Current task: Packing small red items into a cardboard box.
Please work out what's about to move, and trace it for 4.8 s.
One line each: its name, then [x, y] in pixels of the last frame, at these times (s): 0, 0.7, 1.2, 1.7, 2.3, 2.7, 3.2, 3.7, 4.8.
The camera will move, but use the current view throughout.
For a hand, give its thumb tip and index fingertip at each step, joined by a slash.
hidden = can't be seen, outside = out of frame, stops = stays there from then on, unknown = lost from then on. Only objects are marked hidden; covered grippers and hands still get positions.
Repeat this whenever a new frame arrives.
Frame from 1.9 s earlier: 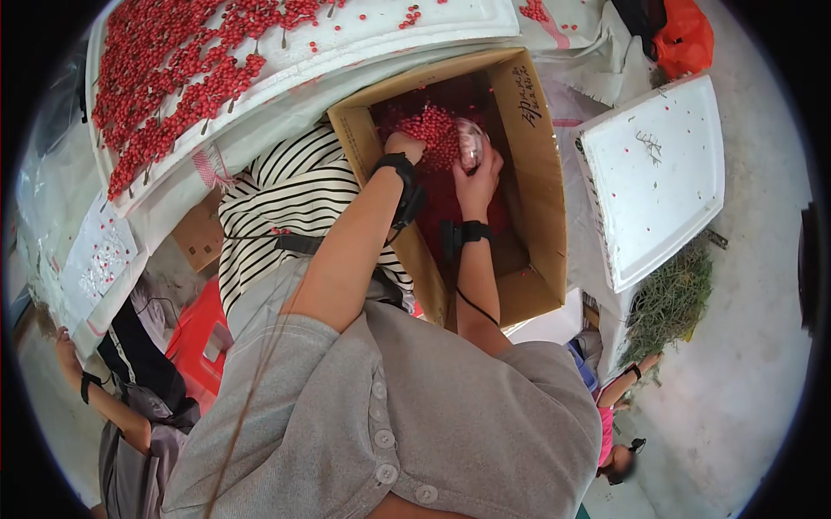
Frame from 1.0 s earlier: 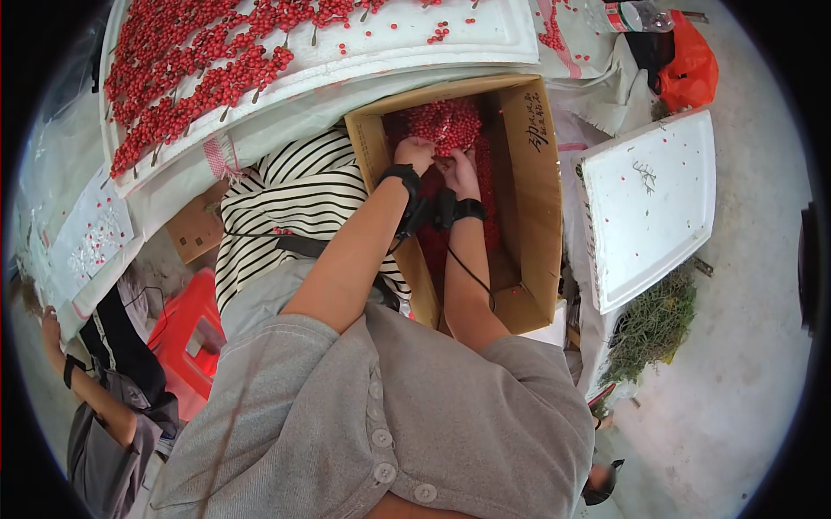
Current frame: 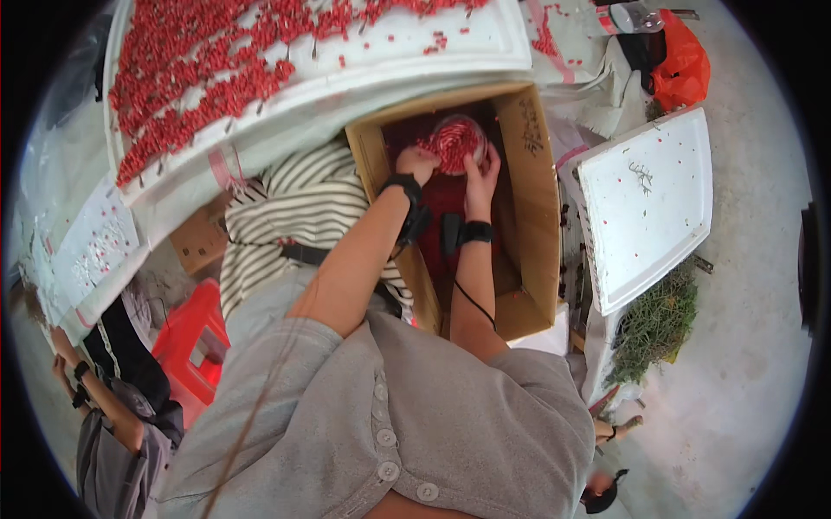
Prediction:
small white patterned bowl: [458, 143] [466, 144] [473, 145] [444, 215] [448, 178] [455, 162] [466, 136] [435, 203] hidden
artificial berry sprig: [435, 143] [422, 144] [425, 138] [433, 143] [447, 148] [436, 149] [425, 133] [464, 154] [321, 57]
left hand: [438, 161]/[432, 161] [432, 158]/[431, 162] [426, 157]/[423, 164] [432, 161]/[430, 161] [437, 162]/[429, 161] [429, 149]/[425, 156] [425, 155]/[423, 157] [458, 165]/[449, 167] [328, 78]/[339, 93]
right hand: [470, 157]/[490, 145] [431, 195]/[416, 197] [468, 165]/[500, 147] [433, 204]/[441, 199] [452, 187]/[469, 173] [436, 208]/[437, 205] [465, 149]/[495, 135] [435, 207]/[444, 192] [424, 217]/[428, 208]

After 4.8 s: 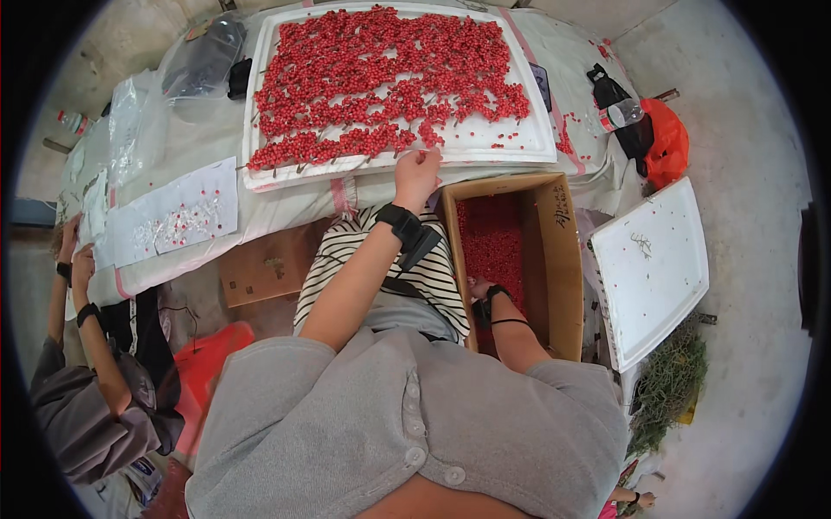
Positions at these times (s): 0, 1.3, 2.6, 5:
left hand: [437, 151]/[440, 163] [483, 217]/[476, 224] [507, 247]/[507, 240] [195, 203]/[197, 195]

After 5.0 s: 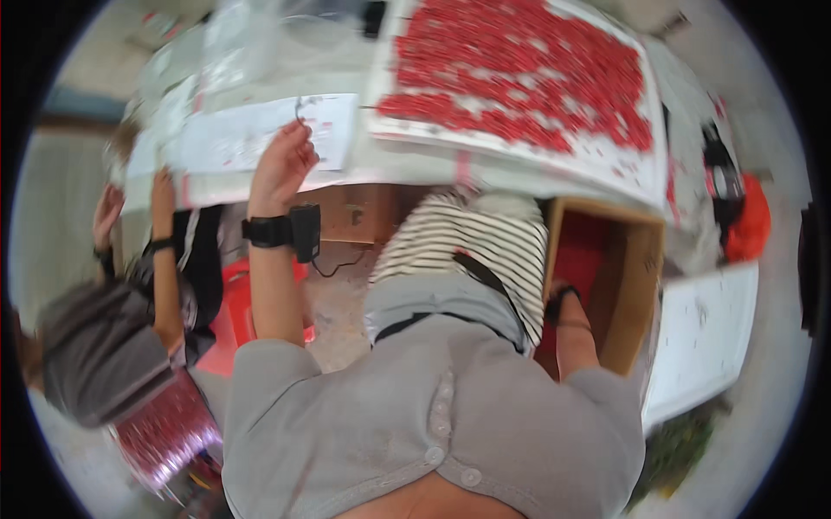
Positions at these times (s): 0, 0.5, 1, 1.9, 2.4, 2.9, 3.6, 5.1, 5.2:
small white patterned bowl: hidden hidden hidden [599, 257] [603, 257] [550, 321] [590, 242] hidden hidden
artificial berry sprig: [301, 109] [655, 306] [573, 252] [571, 252] [566, 241] [575, 254] [567, 244] [572, 255] [572, 255]
left hand: [304, 128]/[307, 120] [635, 296]/[636, 298] [566, 258]/[562, 257] [559, 252]/[558, 252] [562, 252]/[559, 253] [564, 255]/[563, 255] [563, 257]/[561, 256] [568, 262]/[562, 260] [568, 262]/[563, 260]
right hand: [538, 281]/[533, 280] [554, 316]/[556, 312] [542, 305]/[537, 301] [601, 271]/[601, 262] [594, 273]/[619, 259] [556, 316]/[556, 317] [589, 251]/[583, 247] [551, 291]/[544, 293] [554, 288]/[547, 290]

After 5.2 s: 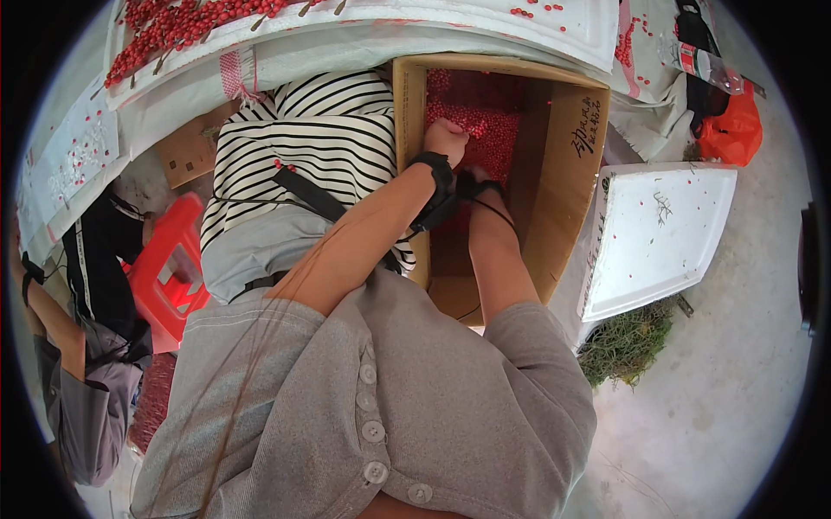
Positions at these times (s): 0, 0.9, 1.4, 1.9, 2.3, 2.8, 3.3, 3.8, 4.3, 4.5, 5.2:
small white patterned bowl: hidden [515, 125] [481, 178] [492, 140] [500, 110] [518, 138] [461, 200] [477, 171] [506, 123] [505, 144] [500, 125]
artificial berry sprig: [473, 127] [463, 109] [471, 127] [470, 114] [451, 109] [443, 113] [477, 126] [453, 117] [449, 116] [443, 107] [477, 130]
left hand: [468, 136]/[460, 133] [463, 133]/[455, 128] [468, 130]/[459, 134] [463, 127]/[458, 140] [465, 122]/[461, 135] [466, 131]/[455, 140] [472, 132]/[466, 138] [459, 134]/[457, 135] [455, 137]/[445, 123] [452, 136]/[436, 121] [464, 140]/[446, 123]
right hand: [468, 157]/[460, 159] [513, 144]/[529, 133] [486, 184]/[506, 186] [460, 154]/[455, 150] [501, 117]/[492, 112] [504, 158]/[545, 144] [464, 197]/[458, 202] [486, 120]/[478, 115] [512, 143]/[529, 132] [496, 161]/[532, 147] [466, 149]/[453, 144]

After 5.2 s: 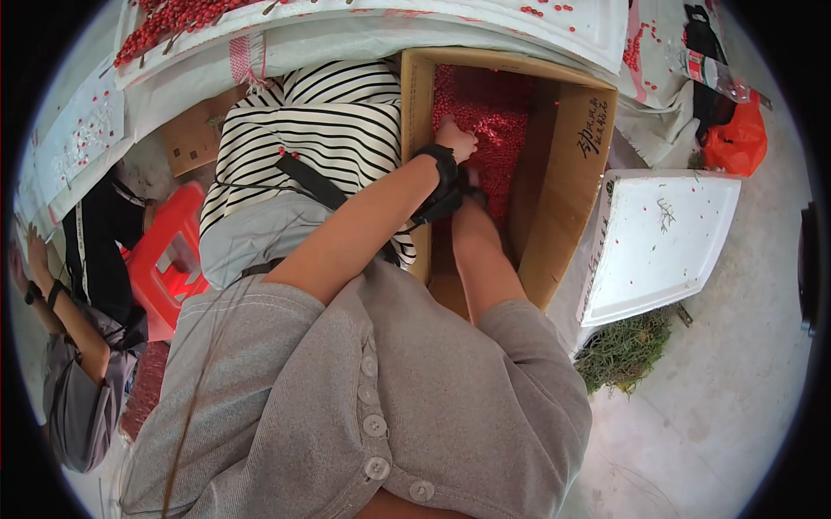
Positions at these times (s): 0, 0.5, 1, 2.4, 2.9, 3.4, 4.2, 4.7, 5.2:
small white patterned bowl: [506, 125] [504, 116] [517, 139] hidden hidden hidden hidden hidden hidden
artificial berry sprig: [483, 127] [483, 115] [460, 107] outside outside outside stops
artificial berry sprig: hidden hidden hidden hidden hidden hidden [63, 170] [61, 170] [177, 109]
left hand: [469, 138]/[452, 120] [468, 124]/[447, 106] [457, 122]/[443, 105] outside outside [416, 193]/[448, 163] [78, 180]/[75, 183] [72, 179]/[71, 181] unknown
right hand: [471, 148]/[458, 143] [514, 119]/[504, 109] [505, 153]/[538, 149] [439, 172]/[462, 163] [441, 164]/[461, 155] [446, 143]/[454, 129] [449, 159]/[459, 149] [446, 160]/[460, 149] [444, 157]/[447, 146]

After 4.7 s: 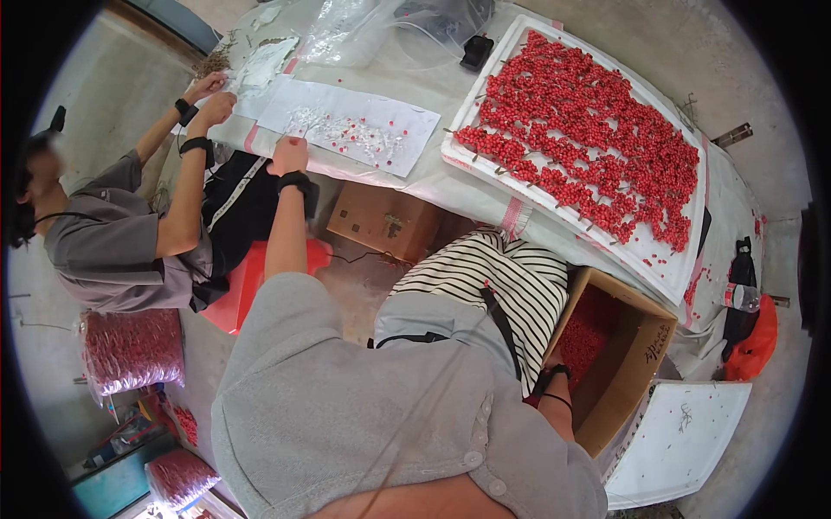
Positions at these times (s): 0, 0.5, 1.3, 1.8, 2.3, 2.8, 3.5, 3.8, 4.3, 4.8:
small white patterned bowl: hidden hidden hidden hidden [608, 334] [559, 359] [602, 331] [614, 330] [568, 354] [576, 352]
artificial berry sprig: [300, 123] [426, 196] [584, 314] [584, 303] [578, 309] stops
left hand: [302, 142]/[298, 142] [582, 157]/[595, 165] [568, 328]/[566, 329] [575, 321]/[575, 323] [569, 321]/[566, 326] [573, 328]/[568, 329] stops
right hand: [539, 351]/[550, 347] [535, 350]/[540, 342] [537, 370]/[531, 364] [581, 332]/[573, 324] [602, 343]/[623, 341] [557, 354]/[559, 358] [599, 344]/[602, 340] [602, 341]/[625, 340] [571, 358]/[574, 360] [583, 332]/[575, 325]

